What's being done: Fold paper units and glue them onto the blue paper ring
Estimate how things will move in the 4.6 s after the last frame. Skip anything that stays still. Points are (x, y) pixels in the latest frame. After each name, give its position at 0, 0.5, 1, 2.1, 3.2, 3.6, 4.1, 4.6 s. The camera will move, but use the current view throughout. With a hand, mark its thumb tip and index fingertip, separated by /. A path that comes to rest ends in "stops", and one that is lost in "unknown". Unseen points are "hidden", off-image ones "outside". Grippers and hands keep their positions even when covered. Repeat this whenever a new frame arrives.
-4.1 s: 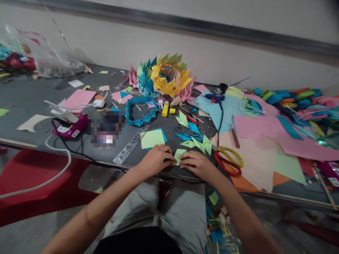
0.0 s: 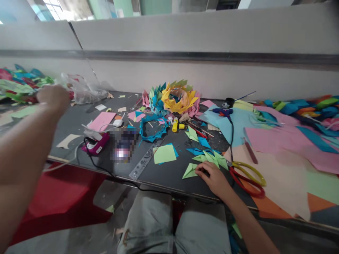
light green folded paper unit: (191, 171) (190, 169) (189, 176) (192, 176) (191, 178) (191, 177) (194, 176) (192, 174)
white cable: (87, 146) (82, 117) stops
right hand: (197, 170)/(197, 173) (196, 169)/(197, 171) (194, 168)/(195, 167) (191, 170)/(189, 172) (193, 173)/(187, 176) (194, 172)/(186, 174) (203, 173)/(194, 171) (193, 185)/(190, 179)

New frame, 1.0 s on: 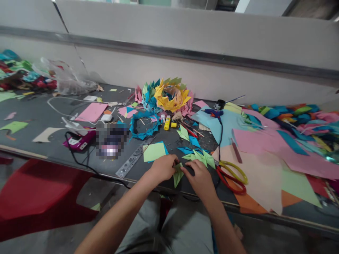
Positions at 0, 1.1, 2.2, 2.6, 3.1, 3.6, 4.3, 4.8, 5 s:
light green folded paper unit: (178, 175) (180, 175) (179, 177) (179, 176) (182, 175) (181, 173) (181, 170) stops
left hand: (174, 169)/(178, 164) (172, 171)/(176, 173) (171, 171)/(172, 172) (168, 176)/(169, 174) (172, 179)/(168, 176) (176, 178)/(175, 176) (176, 176)/(178, 176) stops
right hand: (182, 167)/(184, 166) (180, 169)/(178, 171) (181, 172)/(176, 175) (183, 171)/(175, 173) (191, 172)/(183, 170) (180, 184)/(178, 178) (185, 174)/(185, 176) stops

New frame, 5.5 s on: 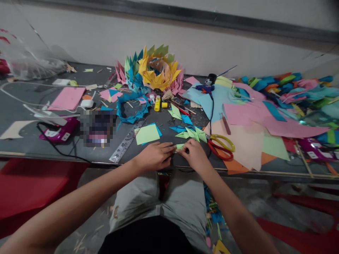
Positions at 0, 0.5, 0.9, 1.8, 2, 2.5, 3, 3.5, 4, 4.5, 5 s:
light green folded paper unit: (179, 147) (180, 146) (180, 145) (183, 143) (184, 144) (184, 143) (184, 145) (178, 147) (186, 134) stops
left hand: (170, 158)/(175, 152) (174, 157)/(175, 151) (175, 153)/(179, 148) (180, 151)/(184, 148) (181, 149)/(184, 145) (179, 150)/(186, 146) (182, 162)/(184, 147) (173, 149)/(183, 141) (149, 139)/(149, 134) (123, 99)/(119, 93) (121, 88)/(120, 90)
right hand: (178, 149)/(182, 154) (185, 148)/(185, 149) (184, 150)/(180, 147) (187, 148)/(182, 146) (189, 145)/(186, 142) (188, 144)/(184, 142) (186, 149)/(184, 143) (183, 144)/(183, 144) (187, 135)/(192, 140) (196, 141)/(195, 143) (226, 137)/(224, 142)

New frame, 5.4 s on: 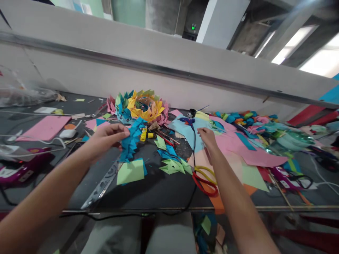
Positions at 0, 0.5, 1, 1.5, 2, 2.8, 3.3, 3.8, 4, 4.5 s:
blue paper ring: (132, 140) (146, 151) (143, 151) (141, 158) (145, 160) (150, 159) (152, 172) (150, 175) stops
dark blue hot glue gun: (188, 121) (195, 113) (203, 103) (186, 148) (168, 153) (171, 152) (163, 158) (162, 163) (162, 164) (165, 163)
left hand: (131, 135)/(126, 136) (134, 139)/(133, 138) (132, 136)/(131, 133) (133, 145)/(135, 140) (138, 150)/(140, 143) (140, 145)/(143, 143) (146, 151)/(147, 149) (144, 155)/(143, 153) (144, 156)/(143, 154) (145, 158)/(144, 155)

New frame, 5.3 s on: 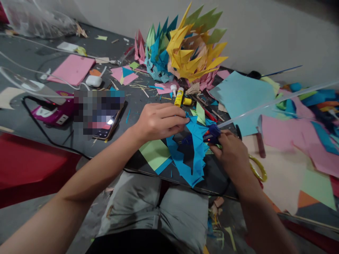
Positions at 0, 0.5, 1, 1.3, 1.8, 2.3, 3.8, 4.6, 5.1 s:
light green folded paper unit: (222, 148) (222, 148) (222, 148) (222, 148) (234, 146) (213, 142) hidden hidden hidden
dark blue hot glue gun: (211, 134) (219, 131) (244, 130) (259, 130) (260, 135) stops
right hand: (210, 140)/(211, 137) (216, 141)/(222, 131) unknown

